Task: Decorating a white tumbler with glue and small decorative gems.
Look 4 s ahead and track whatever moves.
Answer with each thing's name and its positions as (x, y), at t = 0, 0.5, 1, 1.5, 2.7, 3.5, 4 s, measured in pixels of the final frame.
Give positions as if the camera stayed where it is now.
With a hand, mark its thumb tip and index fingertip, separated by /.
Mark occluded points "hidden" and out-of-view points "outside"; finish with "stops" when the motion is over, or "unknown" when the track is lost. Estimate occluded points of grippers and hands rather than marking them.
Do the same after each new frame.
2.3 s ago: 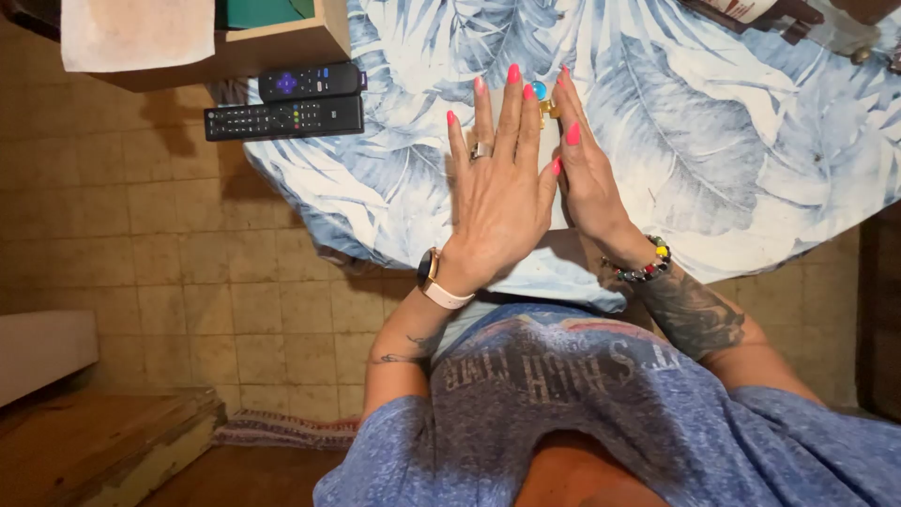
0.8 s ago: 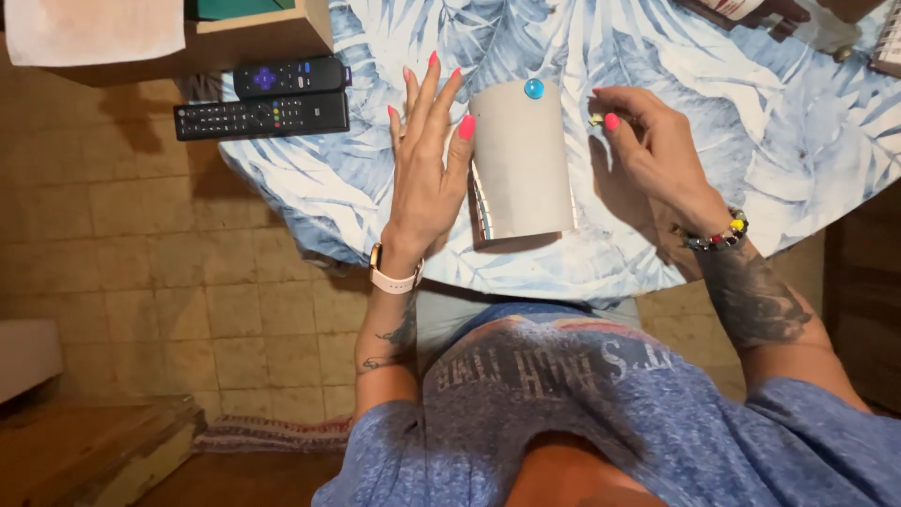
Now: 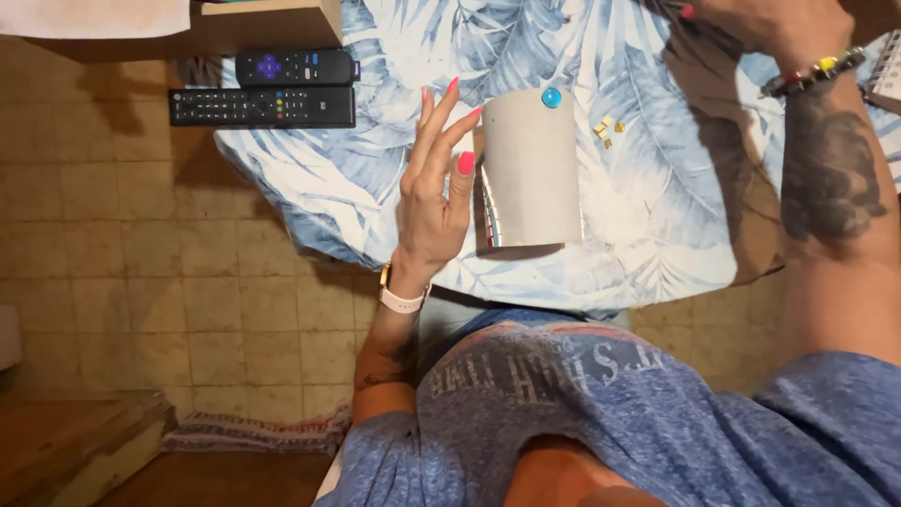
white tumbler with blue gem: (529, 169) (529, 169) (529, 169) (529, 169) (550, 180) (556, 174) (550, 166)
white glue bottle with brown nozzle: hidden hidden (614, 41) (597, 39) (780, 115) (815, 122) (776, 138)
left hand: (465, 164)/(478, 116) (551, 126)/(528, 67) (539, 95)/(538, 58) (534, 1)/outside (529, 49)/(540, 96) (537, 84)/(546, 105) (510, 96)/(530, 99)

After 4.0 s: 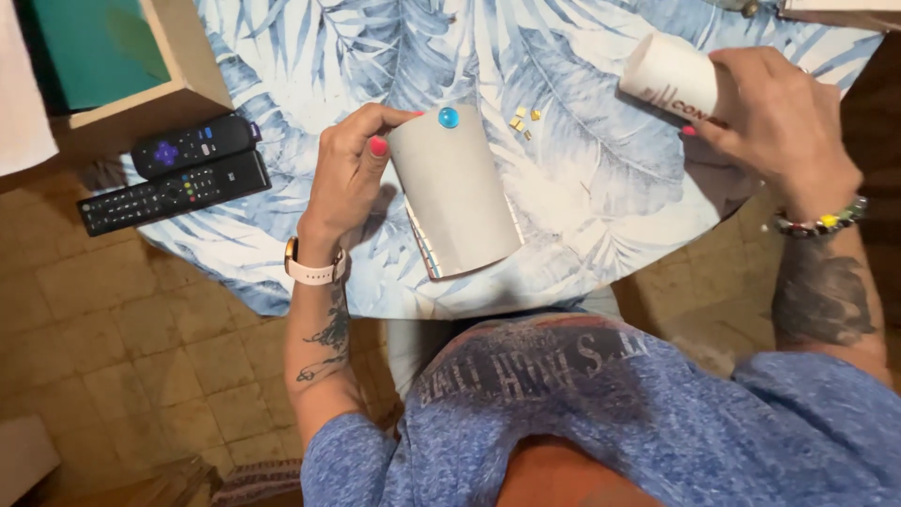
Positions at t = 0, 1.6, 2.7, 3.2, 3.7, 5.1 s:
white tumbler with blue gem: (453, 192) (463, 179) (467, 231) (467, 231) (467, 231) (445, 193)
white glue bottle with brown nozzle: (690, 85) (718, 116) stops
translucent pistol-grip glass cutter: (717, 7) (717, 7) (551, 92) (546, 99) (545, 96) (404, 58)
left hand: (378, 145)/(419, 123) (379, 137)/(414, 106) (541, 111)/(537, 82) (529, 105)/(527, 98) (521, 97)/(515, 100) (329, 94)/(367, 119)
right hand: (703, 125)/(718, 53) outside (589, 116)/(596, 67) (584, 136)/(585, 82) (575, 137)/(573, 89) (484, 159)/(456, 109)

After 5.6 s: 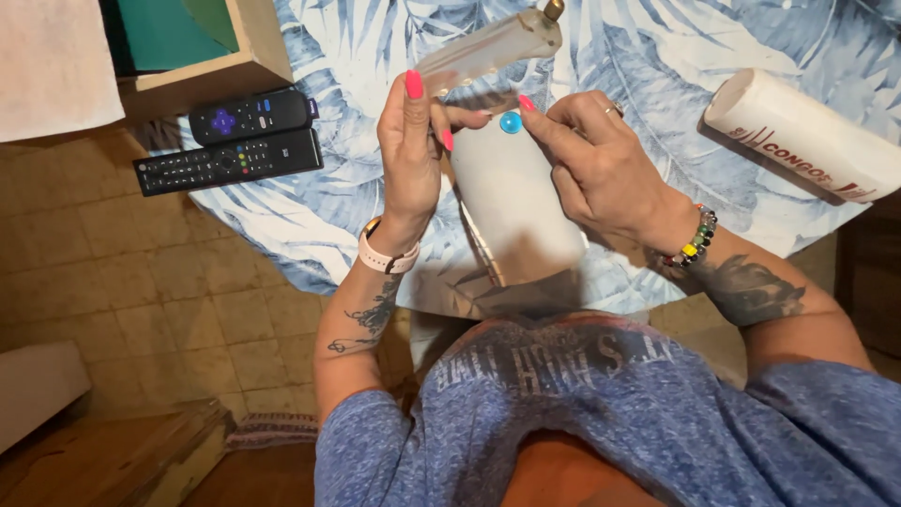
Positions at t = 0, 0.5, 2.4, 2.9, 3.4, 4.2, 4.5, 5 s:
white tumbler with blue gem: (515, 197) (513, 200) (518, 191) (518, 191) (519, 189) (498, 210) stops
translucent pistol-grip glass cutter: (486, 51) (482, 53) outside outside outside hidden hidden hidden
left hand: (412, 84)/(441, 106) (411, 88)/(439, 117) (420, 75)/(424, 60) (416, 101)/(436, 89) (427, 127)/(463, 129) (420, 189)/(460, 144) (426, 187)/(468, 140) (427, 185)/(467, 142)
right hand: (567, 148)/(523, 108) (539, 143)/(516, 115) (825, 37)/(788, 1) unknown

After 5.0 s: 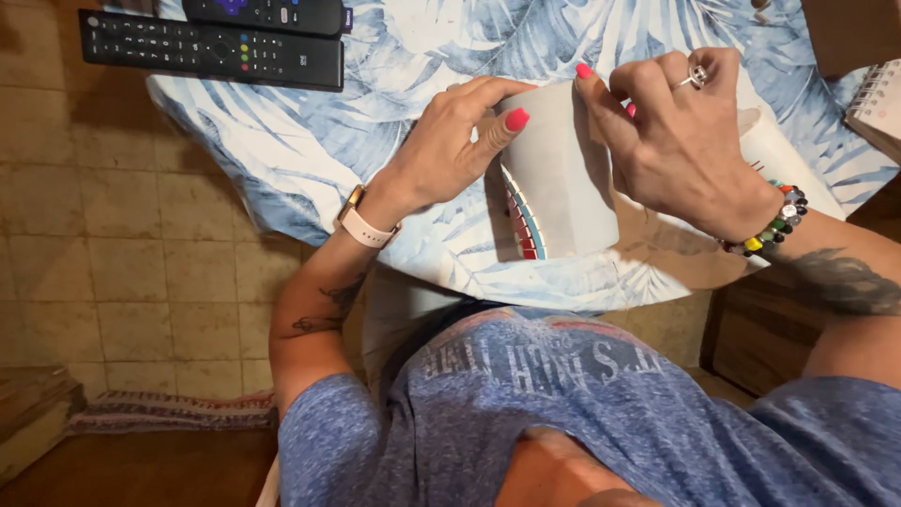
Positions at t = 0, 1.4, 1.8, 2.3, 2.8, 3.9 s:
left hand: (521, 116)/(538, 94) (522, 121)/(539, 102) (518, 128)/(527, 110) (623, 276)/(576, 118) (576, 266)/(547, 100) (559, 275)/(533, 104)
right hand: (625, 97)/(581, 72) (589, 105)/(580, 91) (587, 121)/(596, 85) (604, 108)/(584, 98) (608, 105)/(570, 103) (629, 83)/(586, 106)

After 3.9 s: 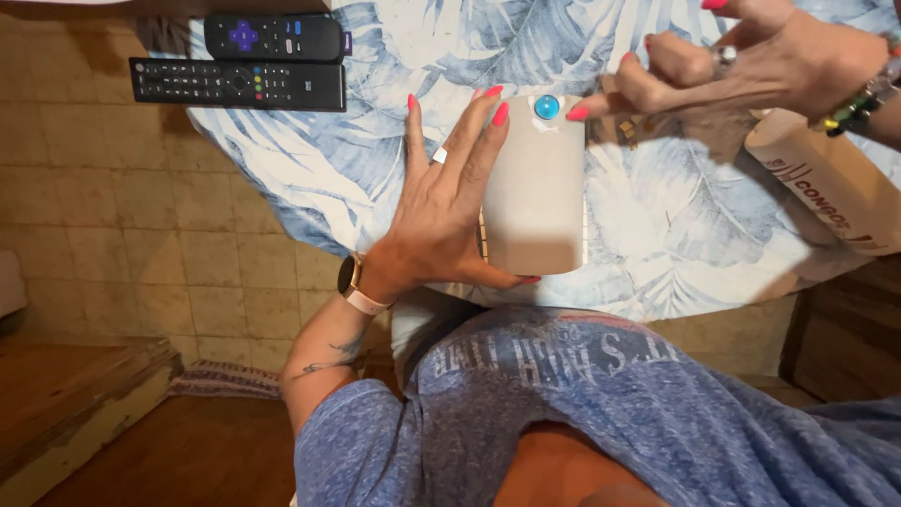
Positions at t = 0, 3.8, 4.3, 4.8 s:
white tumbler with blue gem: (534, 184) (558, 196) (550, 187) (537, 189)
left hand: (543, 287)/(503, 115) (513, 249)/(479, 69) (500, 215)/(475, 46) (486, 197)/(477, 44)

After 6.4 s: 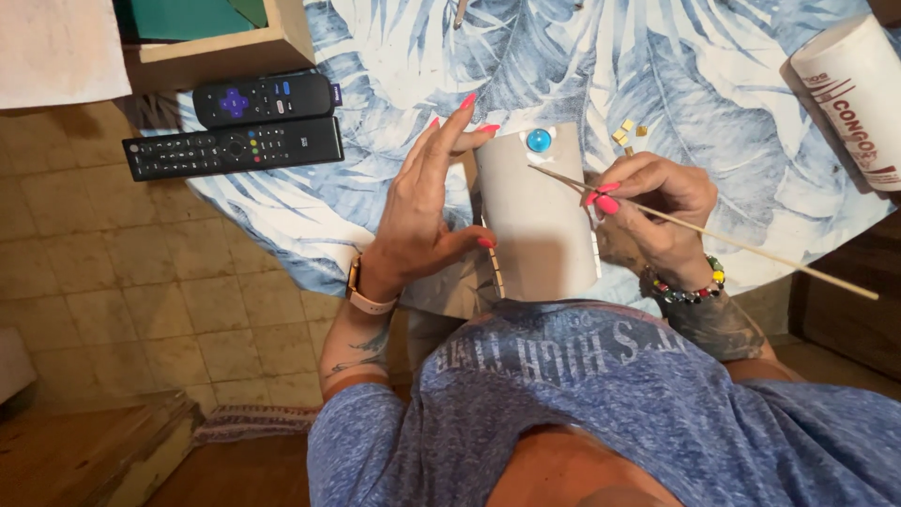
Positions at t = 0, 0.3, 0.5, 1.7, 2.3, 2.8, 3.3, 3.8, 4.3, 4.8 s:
long wooden skewer: (700, 230) (682, 254) (686, 252) (690, 182) (690, 179) (693, 188) (720, 254) (674, 306) (660, 315) (671, 330)
left hand: (493, 243)/(463, 112) (493, 243)/(465, 110) (492, 240)/(464, 109) (491, 238)/(460, 103) (492, 239)/(461, 107) (492, 240)/(461, 107) (506, 255)/(470, 113) (507, 263)/(475, 122) stops
right hand: (602, 200)/(613, 197) (594, 204)/(600, 203) (593, 203)/(603, 201) (623, 164)/(632, 171) (624, 159)/(628, 157) (621, 171)/(629, 173) (621, 201)/(632, 200) (586, 212)/(600, 215) (579, 207)/(583, 210) (587, 223)/(591, 226)

